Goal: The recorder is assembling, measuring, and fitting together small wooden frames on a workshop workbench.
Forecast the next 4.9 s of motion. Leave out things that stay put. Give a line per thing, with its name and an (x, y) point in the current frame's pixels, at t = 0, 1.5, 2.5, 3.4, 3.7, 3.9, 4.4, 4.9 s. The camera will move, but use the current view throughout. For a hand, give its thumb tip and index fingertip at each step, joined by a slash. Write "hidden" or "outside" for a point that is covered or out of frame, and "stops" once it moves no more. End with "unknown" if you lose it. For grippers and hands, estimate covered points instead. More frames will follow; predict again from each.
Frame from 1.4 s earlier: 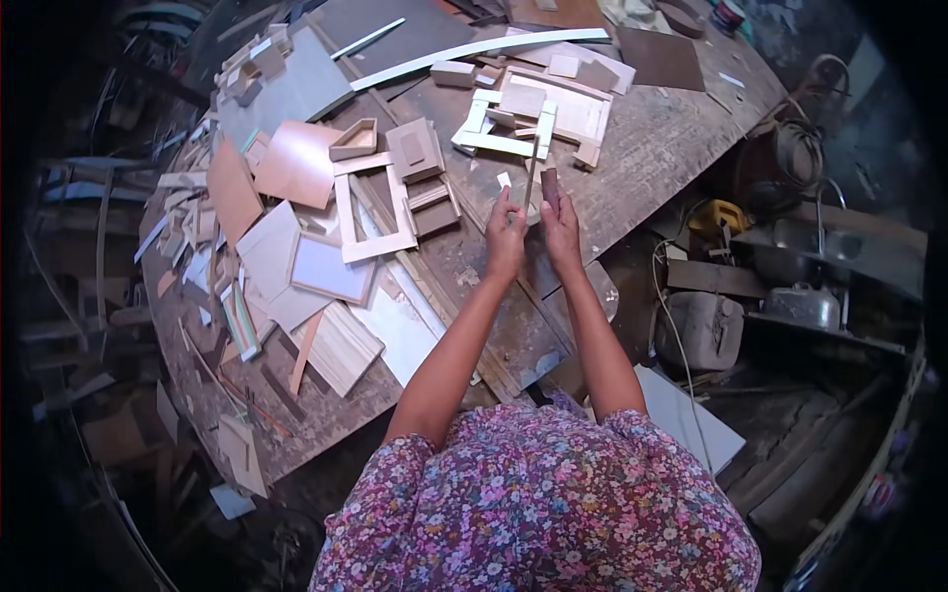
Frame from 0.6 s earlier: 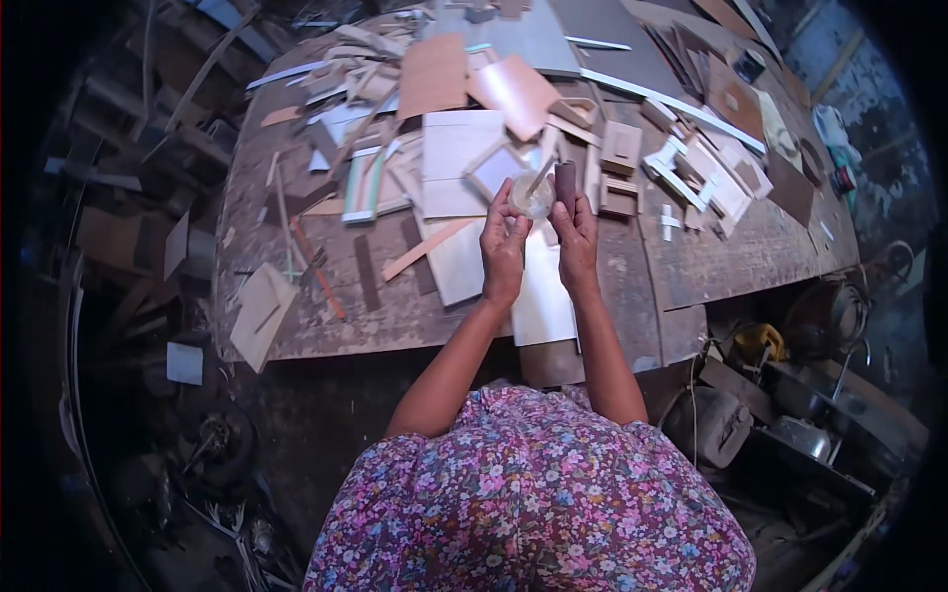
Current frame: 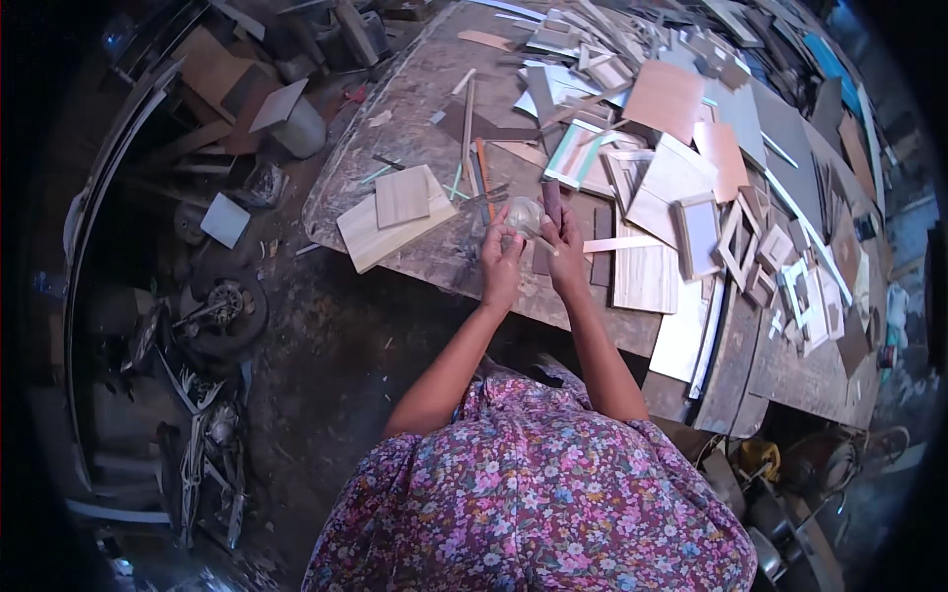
clear plastic glue cup with stick: (523, 216) (496, 143) stops
dark brown sanding block: (552, 201) (480, 164) (472, 171) (462, 167) (461, 162) (472, 169) (462, 155) (466, 170)
left hand: (521, 239)/(516, 237) (476, 184)/(476, 183) (455, 173)/(458, 171) (464, 181)/(467, 182) (466, 183)/(470, 182) (457, 176)/(461, 176) (467, 178)/(469, 179) (453, 175)/(455, 176)
right hand: (544, 220)/(547, 205) (493, 172)/(490, 158) (480, 180)/(480, 166) (473, 177)/(472, 159) (474, 173)/(472, 157) (481, 180)/(481, 164) (472, 166)/(473, 151) (475, 176)/(475, 161)

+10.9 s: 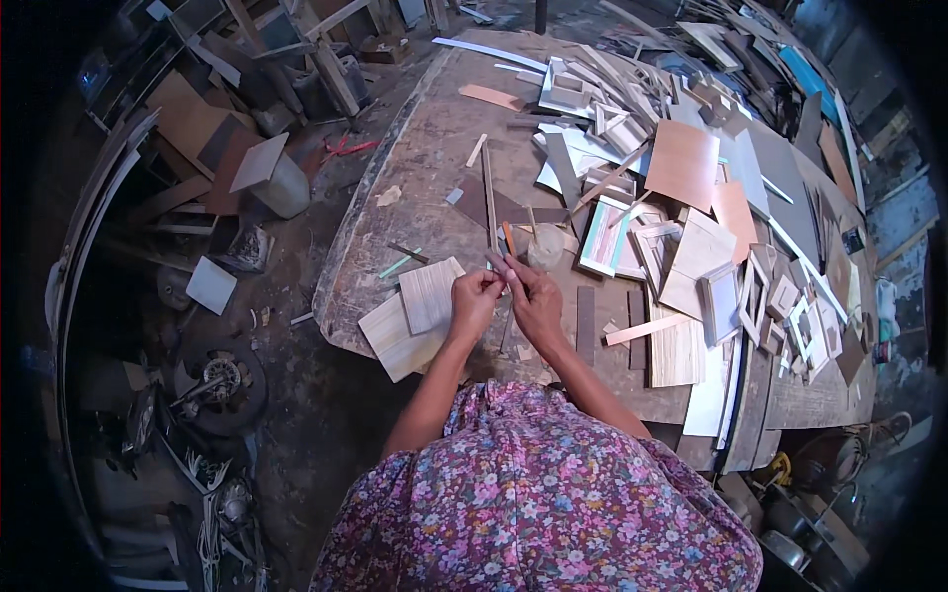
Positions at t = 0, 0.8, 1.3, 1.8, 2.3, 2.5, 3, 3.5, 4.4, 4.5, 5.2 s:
dark brown sanding block: (501, 265) (501, 275) (507, 279) (507, 284) (521, 263) (517, 260) (504, 271) (496, 280) (496, 277) (494, 281) (498, 273)
tiny pale wood piece: hidden hidden (476, 273) (463, 276) (499, 280) (499, 278) (490, 278) (490, 287) stops
left hand: (499, 282)/(501, 282) (490, 281)/(492, 280) (474, 265)/(475, 267) (450, 261)/(450, 261) (502, 283)/(500, 270) (503, 285)/(501, 280) (493, 282)/(494, 280) (494, 288)/(495, 290) (490, 288)/(494, 292) (486, 287)/(490, 292) (497, 292)/(500, 295)
right hand: (512, 275)/(511, 261) (513, 284)/(514, 271) (515, 288)/(512, 269) (496, 298)/(506, 307) (514, 279)/(527, 282) (506, 276)/(521, 285) (515, 281)/(508, 276) stops

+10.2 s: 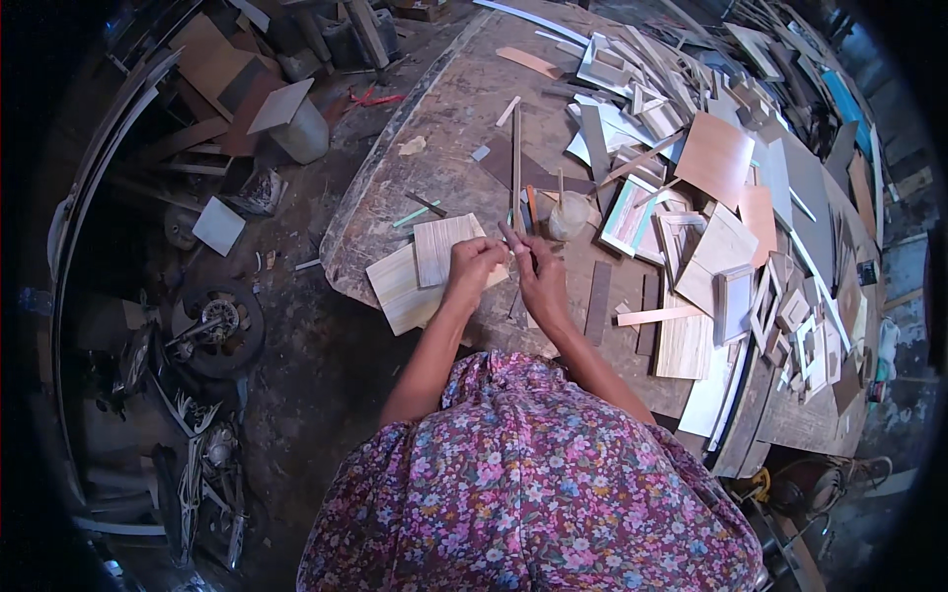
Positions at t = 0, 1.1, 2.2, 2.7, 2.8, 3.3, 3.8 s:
dark brown sanding block: (511, 238) hidden (532, 277) stops
thin mint-green strip: hidden (504, 234) (451, 229) stops
left hand: (505, 250)/(508, 254) (487, 257)/(490, 244) (423, 232)/(423, 230) stops
right hand: (523, 246)/(522, 238) (514, 254)/(518, 248) (481, 224)/(489, 226) (480, 219)/(487, 222) stops

